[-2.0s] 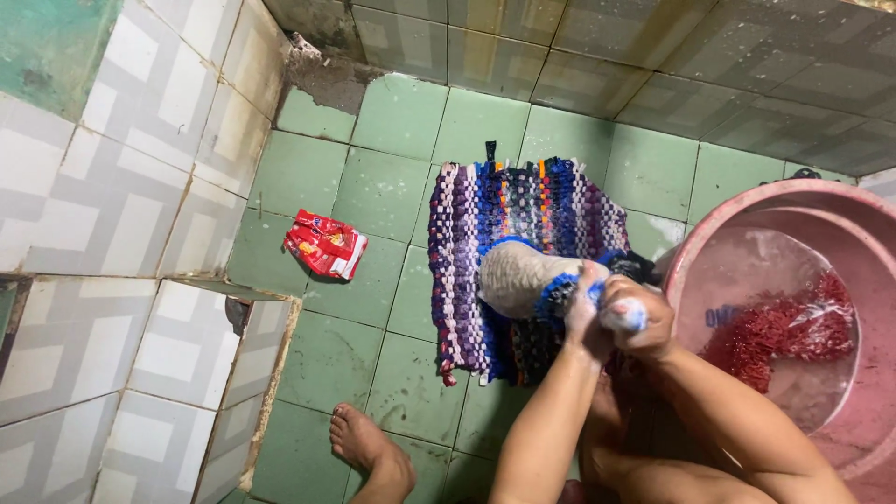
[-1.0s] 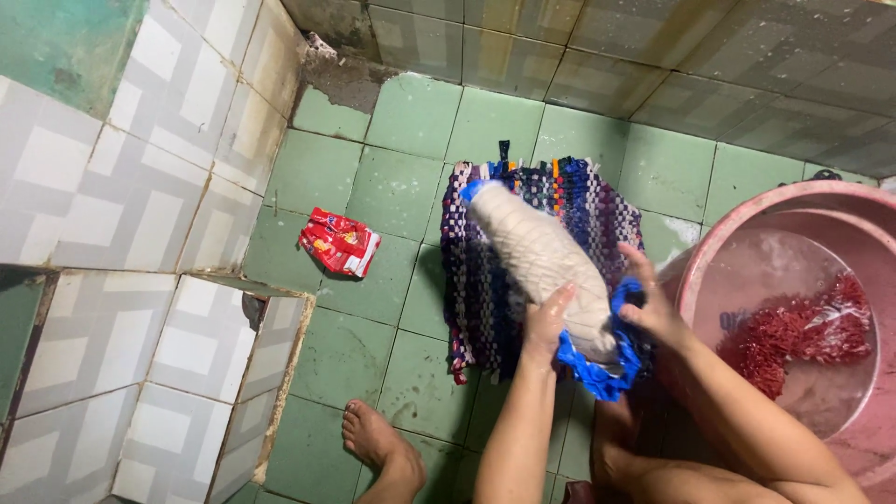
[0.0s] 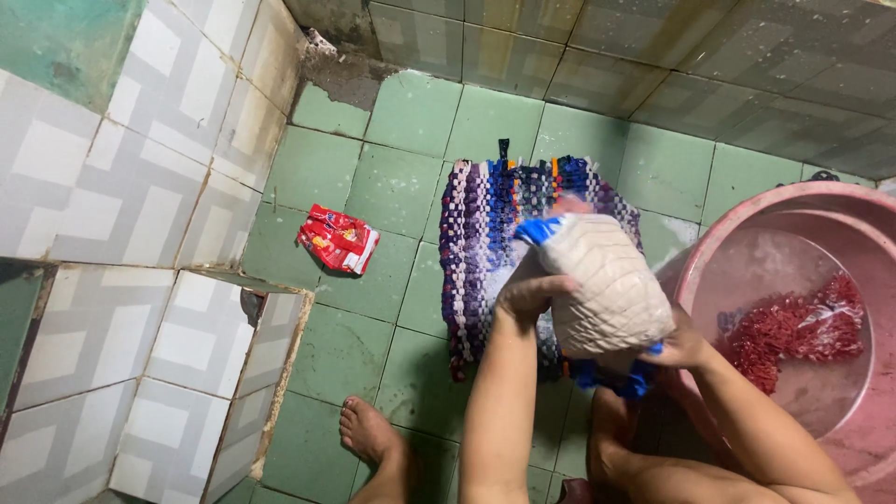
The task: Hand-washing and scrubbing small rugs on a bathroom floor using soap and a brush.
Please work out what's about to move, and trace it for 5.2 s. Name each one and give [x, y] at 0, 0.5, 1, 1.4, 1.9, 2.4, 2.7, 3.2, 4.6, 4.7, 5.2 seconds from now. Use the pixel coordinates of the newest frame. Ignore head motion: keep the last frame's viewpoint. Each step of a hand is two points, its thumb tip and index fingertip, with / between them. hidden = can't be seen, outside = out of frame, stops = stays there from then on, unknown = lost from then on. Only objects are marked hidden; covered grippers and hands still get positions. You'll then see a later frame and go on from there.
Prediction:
round multicolored ruffled rug with blue trim: [599, 291] [606, 279] [587, 318] [673, 287] [696, 314] [672, 276] [593, 230] [532, 279] [560, 256] [558, 259] [555, 275]
left hand: [569, 289]/[581, 209] [694, 328]/[717, 296] [769, 350]/[729, 337] [635, 334]/[623, 234] [656, 340]/[659, 275] [625, 315]/[597, 292] [578, 241]/[575, 261] [524, 364]/[512, 351] [550, 268]/[528, 254] [536, 274]/[522, 260] [533, 266]/[523, 266]
right hand: [634, 353]/[629, 310] [657, 308]/[677, 230] [676, 274]/[648, 265] [679, 251]/[651, 255] [694, 355]/[685, 315] [713, 285]/[704, 254] [693, 207]/[704, 184] [634, 267]/[631, 249] [725, 242]/[713, 251] [748, 254]/[738, 259] [743, 266]/[733, 279]

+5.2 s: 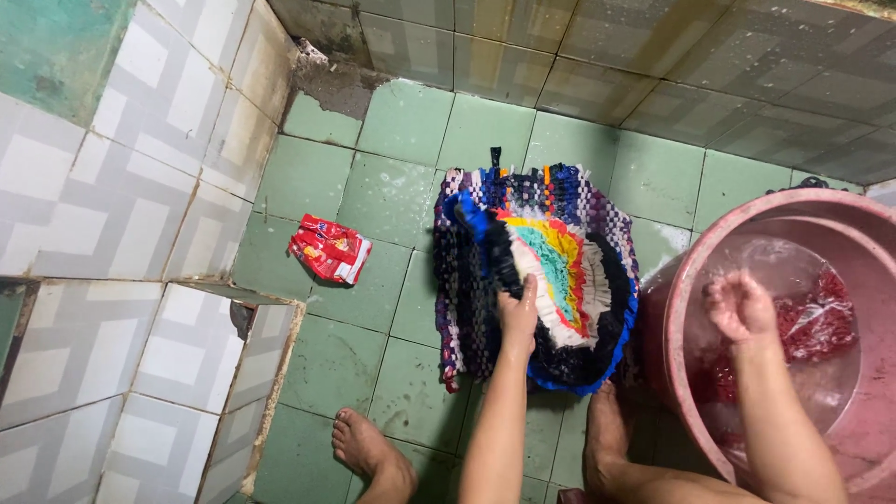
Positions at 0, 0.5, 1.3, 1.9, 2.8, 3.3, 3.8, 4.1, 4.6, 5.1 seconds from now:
round multicolored ruffled rug with blue trim: [553, 283] [565, 272] [583, 311] [658, 324] [678, 249] [706, 245] [616, 223] [614, 215] [674, 220] [700, 203]
left hand: [531, 274]/[520, 274] [598, 321]/[596, 323] [724, 325]/[711, 307] [662, 347]/[638, 250] [690, 307]/[658, 273] [654, 360]/[620, 267] [652, 310]/[621, 270] [640, 314]/[599, 259] [575, 304]/[614, 292] [570, 305]/[565, 287]
right hand: [740, 272]/[730, 285] [636, 334]/[673, 205] [544, 338]/[550, 291] [655, 324]/[679, 308] [635, 327]/[651, 288] [660, 303]/[667, 297] [621, 351]/[612, 300] [613, 340]/[609, 309] [608, 320]/[617, 294] [634, 309]/[652, 276]

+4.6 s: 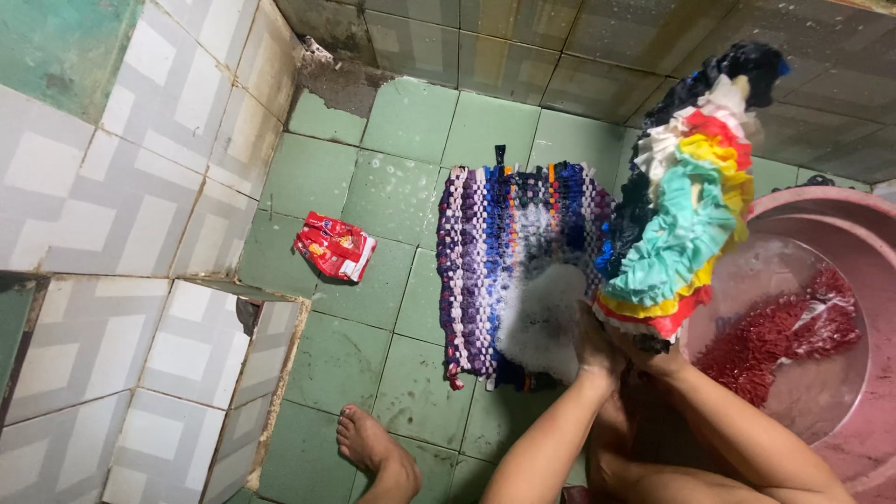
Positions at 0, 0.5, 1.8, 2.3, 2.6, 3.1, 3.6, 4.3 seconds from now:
round multicolored ruffled rug with blue trim: [679, 217] [704, 200] [551, 266] [529, 299] [543, 268] [593, 245] [620, 334] [549, 291]
left hand: [578, 301]/[618, 290] [574, 302]/[569, 284] [622, 281]/[644, 289] [578, 280]/[580, 272] [628, 288]/[623, 283] [599, 328]/[600, 293] [597, 400]/[627, 368] [598, 276]/[617, 265]
right hand: [612, 318]/[621, 292] [638, 307]/[656, 274] [620, 345]/[610, 301] [640, 317]/[652, 265] [614, 341]/[616, 293] [618, 384]/[601, 333] [646, 280]/[662, 255] [601, 333]/[598, 291]

